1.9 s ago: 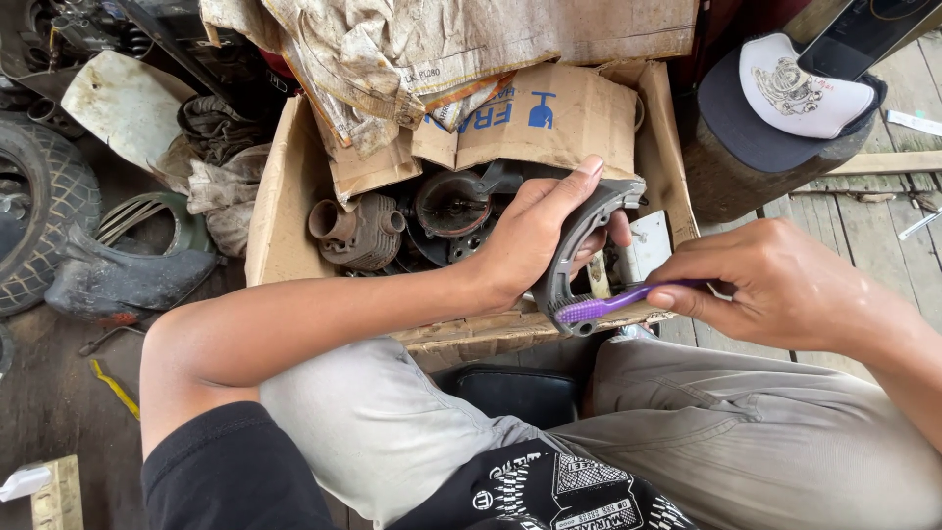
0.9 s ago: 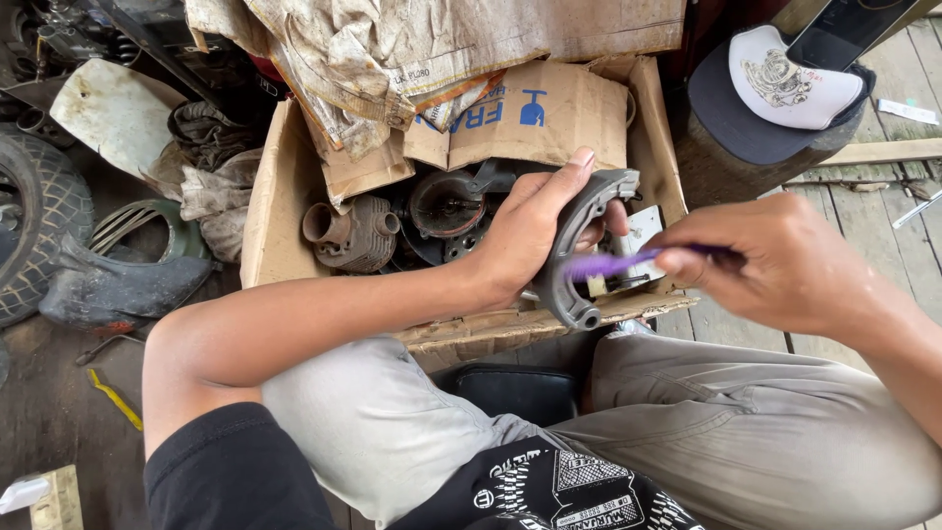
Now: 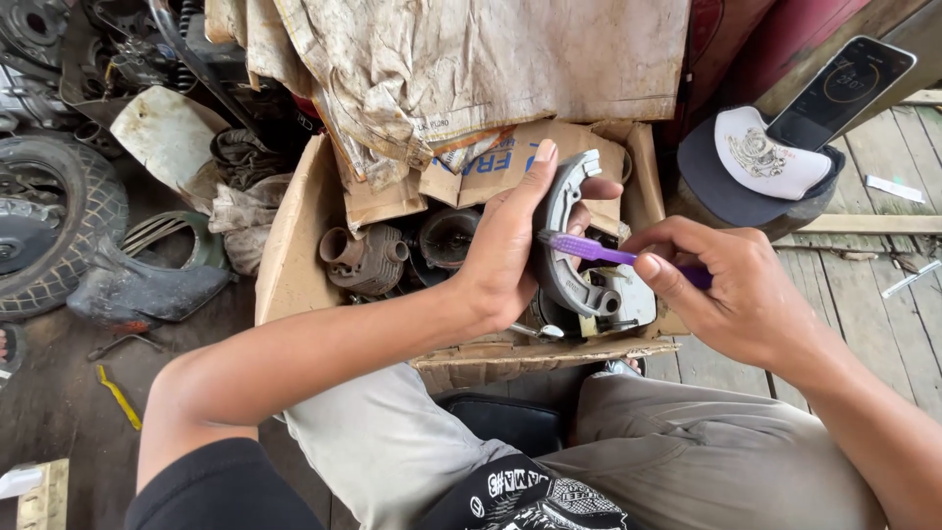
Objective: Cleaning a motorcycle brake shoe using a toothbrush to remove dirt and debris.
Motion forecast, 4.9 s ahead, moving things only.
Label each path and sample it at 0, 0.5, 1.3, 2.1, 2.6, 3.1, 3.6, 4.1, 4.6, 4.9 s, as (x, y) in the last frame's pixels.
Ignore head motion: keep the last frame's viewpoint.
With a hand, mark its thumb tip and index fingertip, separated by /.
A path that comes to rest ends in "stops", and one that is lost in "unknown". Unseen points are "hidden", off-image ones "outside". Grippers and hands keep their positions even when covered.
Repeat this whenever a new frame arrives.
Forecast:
curved gray metal brake shoe: (559, 231) (529, 204) (542, 242) (540, 258) (540, 258) (541, 264) (539, 270) (550, 300) (558, 293) (586, 273)
purple toothbrush: (626, 259) (624, 250) (624, 268) (601, 294) (613, 280) (618, 272) (616, 286) (627, 257) (620, 250) (656, 222)
left hand: (550, 147)/(602, 181) (516, 113)/(594, 166) (570, 174)/(595, 219) (568, 197)/(593, 240) (564, 203)/(579, 242) (561, 205)/(587, 241) (551, 204)/(580, 236) (591, 240)/(607, 264) (591, 244)/(606, 245) (592, 341)/(620, 212)
right hand: (635, 259)/(625, 256) (643, 259)/(642, 256) (636, 277)/(626, 264) (614, 305)/(605, 292) (624, 291)/(617, 282) (632, 278)/(626, 271) (631, 296)/(619, 284) (618, 311)/(615, 235) (610, 280)/(606, 234) (633, 250)/(647, 225)

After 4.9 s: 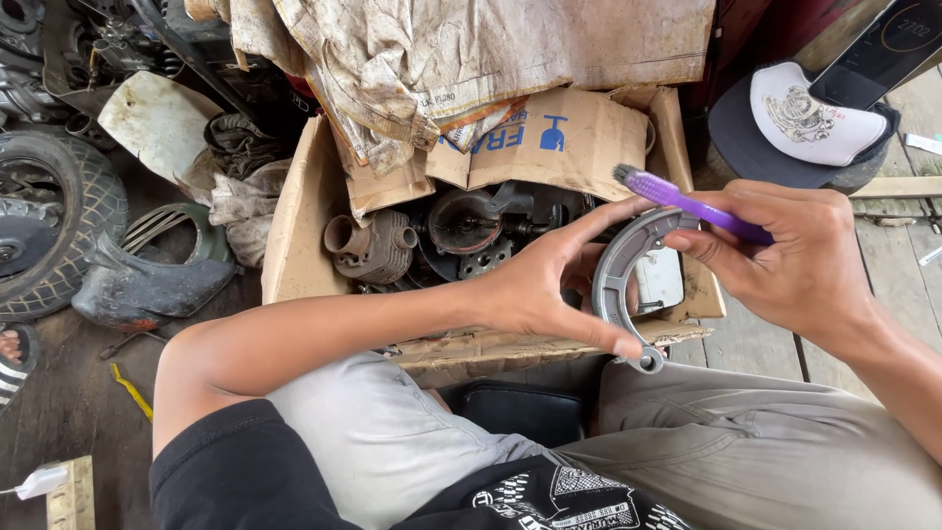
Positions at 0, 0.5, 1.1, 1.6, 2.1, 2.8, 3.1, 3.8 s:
curved gray metal brake shoe: (615, 269) (599, 272) (579, 253) (548, 240) (555, 250) (561, 255) (564, 256) (569, 260)
purple toothbrush: (695, 208) (691, 211) (698, 222) (653, 271) (652, 287) (653, 299) (659, 289) (658, 262)
left hand: (629, 351)/(655, 199) (621, 386)/(646, 214) (615, 359)/(623, 185) (582, 354)/(587, 161) (583, 360)/(594, 178) (590, 360)/(603, 189) (593, 364)/(607, 188) (595, 363)/(612, 189)
right hand: (668, 241)/(683, 211) (664, 239)/(682, 221) (691, 251)/(711, 190) (666, 284)/(658, 269) (666, 292)/(661, 291) (664, 308)/(652, 292) (667, 296)/(655, 289) (669, 272)/(671, 266)

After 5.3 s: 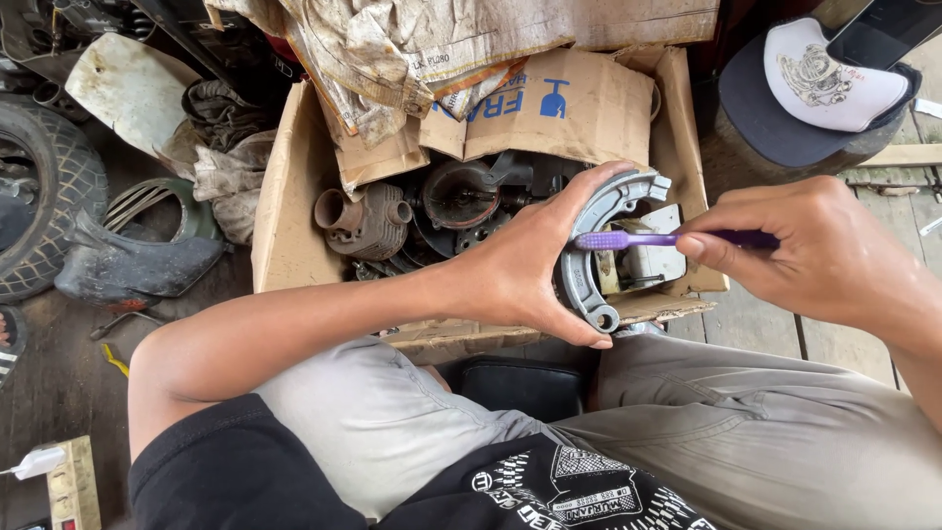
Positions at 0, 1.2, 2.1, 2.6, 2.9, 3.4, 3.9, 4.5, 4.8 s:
curved gray metal brake shoe: (583, 236) (585, 243) (584, 240) (583, 243) (584, 244) (585, 244) (575, 230) (588, 262) (584, 252)
purple toothbrush: (674, 240) (688, 230) (687, 245) (690, 221) (690, 221) (686, 238) (749, 191) (676, 253) (692, 227)
left hand: (605, 347)/(635, 164) (606, 356)/(638, 170) (606, 356)/(638, 169) (603, 356)/(638, 168) (606, 357)/(637, 169) (604, 355)/(639, 168) (603, 335)/(622, 158) (578, 373)/(644, 199) (577, 360)/(638, 185)
right hand: (688, 247)/(687, 244) (699, 246)/(697, 232) (698, 264)/(691, 253) (702, 237)/(697, 222) (701, 235)/(699, 220) (699, 254)/(697, 240) (750, 196)/(757, 184) (681, 268)/(684, 257) (694, 239)/(700, 226)

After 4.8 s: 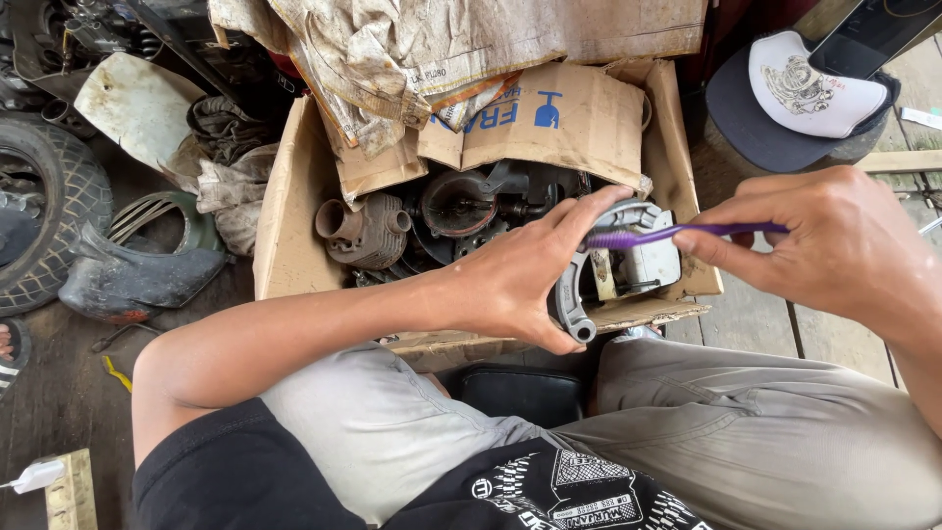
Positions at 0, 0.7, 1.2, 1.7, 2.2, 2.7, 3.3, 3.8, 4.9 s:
curved gray metal brake shoe: (578, 253) (584, 262) (582, 251) (569, 228) (593, 249) (577, 228) (582, 239) (585, 240) (578, 242)
purple toothbrush: (681, 228) (684, 239) (676, 243) (715, 192) (688, 240) (733, 184) (663, 265) (675, 233) (665, 263)
left hand: (574, 360)/(628, 189) (579, 369)/(633, 200) (569, 349)/(636, 189) (587, 322)/(603, 160) (588, 359)/(642, 183) (604, 324)/(604, 151) (600, 333)/(622, 160) (604, 338)/(625, 161) (615, 355)/(618, 168)
right hand: (684, 240)/(690, 227) (684, 253)/(698, 245) (674, 258)/(686, 248) (712, 203)/(736, 200) (682, 258)/(692, 247) (735, 192)/(752, 183) (668, 275)/(685, 288) (682, 243)/(719, 272) (676, 271)/(693, 292)

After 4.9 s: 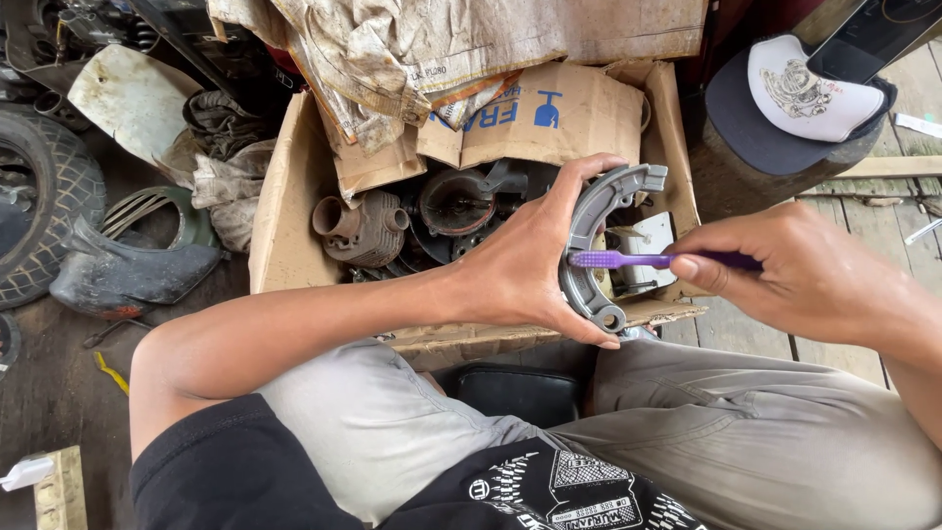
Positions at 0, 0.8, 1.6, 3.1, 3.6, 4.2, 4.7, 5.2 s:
curved gray metal brake shoe: (580, 238) (583, 242) (581, 234) (580, 227) (578, 232) (567, 214) (557, 191) (559, 199)
purple toothbrush: (665, 261) (678, 235) (675, 255) (682, 235) (673, 275) (722, 240) (721, 258) (724, 268)
left hand: (616, 351)/(621, 164) (616, 358)/(629, 160) (616, 346)/(624, 152) (616, 343)/(618, 146) (620, 349)/(625, 148) (618, 319)/(604, 126) (627, 290)/(579, 103) (623, 316)/(583, 108)
right hand: (677, 269)/(693, 290) (694, 249)/(688, 237) (687, 266)/(689, 274) (693, 244)/(696, 264) (694, 281)/(705, 300) (725, 242)/(718, 235) (727, 264)/(715, 260) (729, 260)/(696, 266)

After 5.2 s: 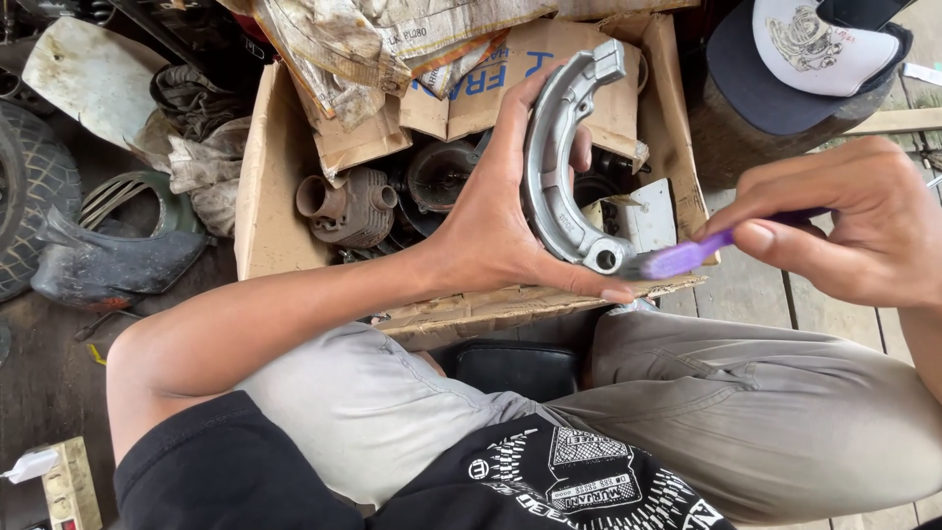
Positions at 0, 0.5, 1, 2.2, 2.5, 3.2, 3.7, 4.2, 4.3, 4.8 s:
curved gray metal brake shoe: (548, 168) (563, 196) (569, 216) (567, 186) stops
purple toothbrush: (727, 237) (685, 222) (684, 214) (744, 153) (738, 152) (726, 158) (727, 154) stops
left hand: (619, 294)/(572, 62) (619, 343)/(608, 85) (613, 371)/(619, 107) (624, 296)/(597, 78) (622, 297)/(588, 76) (620, 292)/(580, 78) (613, 295)/(584, 83) (610, 293)/(584, 84) (611, 293)/(583, 83) (617, 292)/(581, 82)
right hand: (734, 228)/(697, 236) (689, 216)/(718, 256) (690, 213)/(674, 214) (750, 151)/(745, 144) (744, 146)/(743, 152) (734, 153)/(738, 168) (736, 148)/(738, 159) (738, 148)/(739, 146) (735, 149)/(741, 149) (735, 147)/(734, 152)

